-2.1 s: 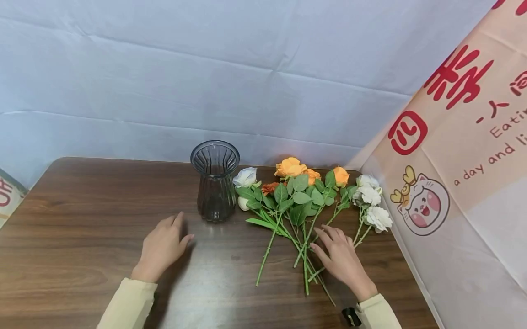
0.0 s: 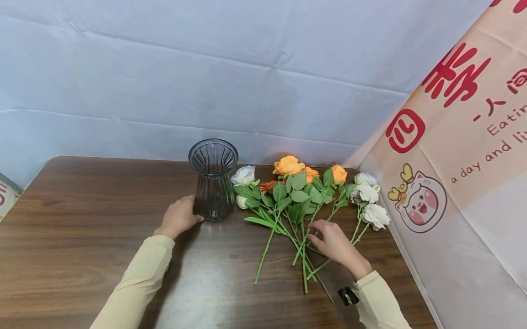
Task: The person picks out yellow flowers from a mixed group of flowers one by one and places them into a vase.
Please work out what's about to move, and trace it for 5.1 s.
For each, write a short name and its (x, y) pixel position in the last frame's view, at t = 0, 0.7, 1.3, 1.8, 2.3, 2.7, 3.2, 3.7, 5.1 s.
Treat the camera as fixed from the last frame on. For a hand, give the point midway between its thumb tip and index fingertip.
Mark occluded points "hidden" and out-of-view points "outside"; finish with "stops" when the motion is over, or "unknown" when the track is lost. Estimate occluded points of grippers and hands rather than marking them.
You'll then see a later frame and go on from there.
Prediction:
right hand: (313, 231) (321, 224) (321, 218) (320, 214) (322, 213) (322, 212) (322, 212) (322, 211) (324, 203)

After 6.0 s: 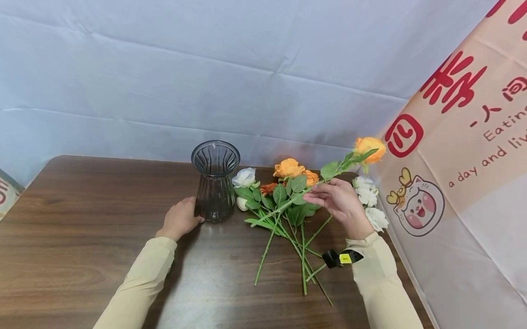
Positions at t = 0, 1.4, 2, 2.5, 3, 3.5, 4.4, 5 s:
small yellow-orange rose: (327, 179) (326, 149) (322, 132) (317, 129) (311, 125) (300, 126) (288, 125) (272, 133)
right hand: (321, 187) (319, 155) (310, 137) (302, 135) (294, 133) (282, 137) (271, 141) (259, 152)

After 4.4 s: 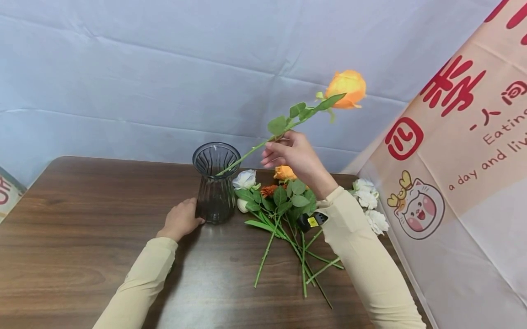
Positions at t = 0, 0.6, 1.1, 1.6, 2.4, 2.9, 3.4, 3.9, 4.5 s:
small yellow-orange rose: (289, 127) (273, 135) (235, 145) stops
right hand: (272, 143) (259, 154) (257, 164) (262, 168) (275, 186) (280, 198) (286, 211) (288, 219) (286, 222)

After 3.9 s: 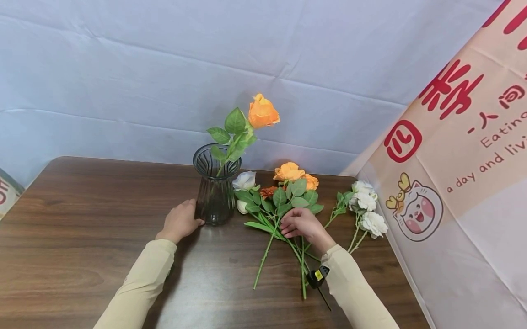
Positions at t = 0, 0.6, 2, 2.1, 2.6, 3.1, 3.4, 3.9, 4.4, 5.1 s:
large yellow-orange rose: (282, 211) (282, 211) (282, 211) (282, 211) (282, 211) (285, 211) (289, 209) (293, 207) (299, 203) (305, 200)
right hand: (288, 221) (286, 224) (283, 226) (283, 226) (284, 226) (286, 225) (288, 223) (291, 222) (296, 218) (302, 214)

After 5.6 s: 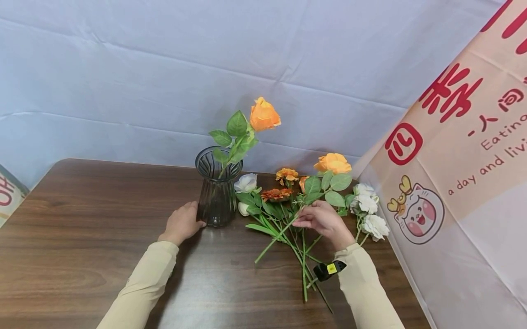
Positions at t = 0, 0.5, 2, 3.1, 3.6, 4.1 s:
large yellow-orange rose: (311, 198) (319, 192) (322, 176) (318, 164) (318, 158) (317, 152)
right hand: (306, 214) (313, 205) (317, 182) (314, 169) (313, 162) (310, 156)

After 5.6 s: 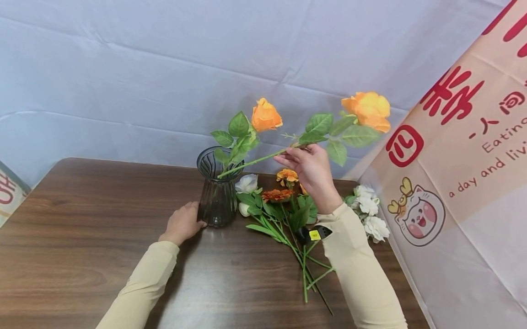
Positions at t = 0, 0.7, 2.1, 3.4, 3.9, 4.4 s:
large yellow-orange rose: (309, 142) (300, 139) (277, 139) (256, 148) stops
right hand: (294, 148) (282, 149) (263, 155) (277, 167) (283, 173) (294, 185)

